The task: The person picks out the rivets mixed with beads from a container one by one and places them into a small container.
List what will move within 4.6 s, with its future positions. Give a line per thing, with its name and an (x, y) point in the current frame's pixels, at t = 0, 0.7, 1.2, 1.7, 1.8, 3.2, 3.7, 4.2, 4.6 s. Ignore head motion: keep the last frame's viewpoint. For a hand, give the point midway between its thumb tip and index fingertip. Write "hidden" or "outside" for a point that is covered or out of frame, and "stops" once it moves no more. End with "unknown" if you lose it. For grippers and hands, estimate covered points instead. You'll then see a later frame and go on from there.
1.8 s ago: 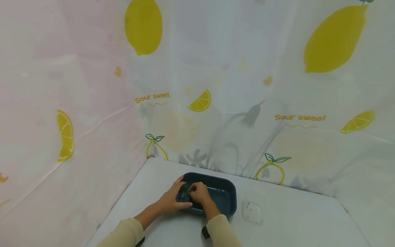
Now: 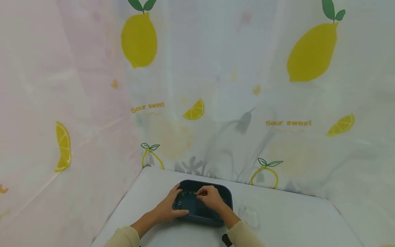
small metal rivet: (197, 196) (207, 193) (228, 190) (246, 194) (249, 194) (253, 204) hidden hidden hidden
right hand: (193, 197) (205, 194) (224, 191) (244, 195) (247, 196) (251, 206) (246, 190) (218, 185) (206, 187)

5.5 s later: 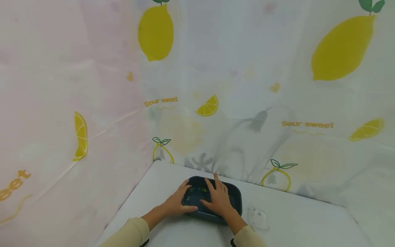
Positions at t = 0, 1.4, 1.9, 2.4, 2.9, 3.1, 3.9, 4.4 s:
small metal rivet: hidden hidden hidden (189, 197) (190, 196) (190, 195) (194, 189) (201, 190)
right hand: (199, 190) (185, 200) (186, 200) (186, 198) (186, 197) (186, 196) (191, 190) (198, 192)

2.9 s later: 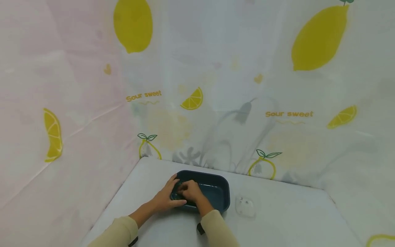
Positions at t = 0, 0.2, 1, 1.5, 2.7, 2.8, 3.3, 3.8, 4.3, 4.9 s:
small metal rivet: (178, 191) (178, 190) (182, 184) (190, 185) (203, 182) (205, 181) (219, 178) (239, 182) (254, 189) (254, 198)
right hand: (175, 192) (175, 192) (180, 185) (186, 186) (200, 183) (202, 182) (217, 179) (236, 182) (251, 190) (251, 199)

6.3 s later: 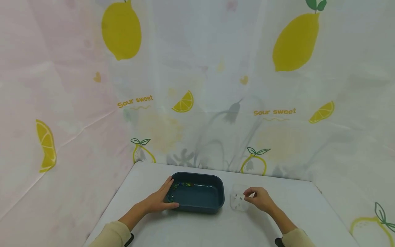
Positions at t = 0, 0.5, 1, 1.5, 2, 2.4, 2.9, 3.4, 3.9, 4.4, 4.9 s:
right hand: (242, 198) (246, 187) (251, 183) (246, 187) (233, 189) (221, 189) (203, 186) (192, 185) (185, 185) (180, 185) (174, 186)

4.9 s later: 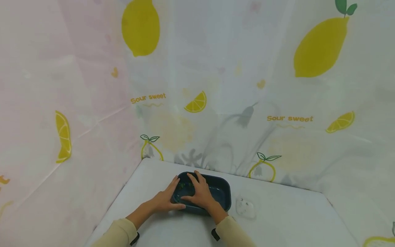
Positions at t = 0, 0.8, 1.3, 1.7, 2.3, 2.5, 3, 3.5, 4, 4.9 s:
small metal rivet: hidden hidden hidden (178, 197) (180, 196) (182, 197) (183, 200) (185, 198) (191, 193) (212, 175)
right hand: (181, 186) (177, 193) (173, 197) (174, 197) (178, 196) (179, 198) (180, 202) (181, 199) (188, 194) (208, 176)

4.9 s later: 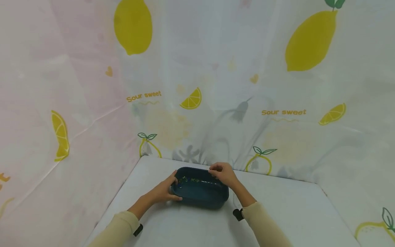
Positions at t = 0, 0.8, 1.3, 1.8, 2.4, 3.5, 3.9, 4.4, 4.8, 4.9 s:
small metal rivet: (209, 170) (229, 174) (242, 183) (246, 184) (246, 184) hidden hidden hidden hidden hidden
right hand: (205, 172) (226, 175) (240, 184) (244, 185) (243, 184) (223, 174) (216, 175) (207, 176) (197, 176) (195, 176)

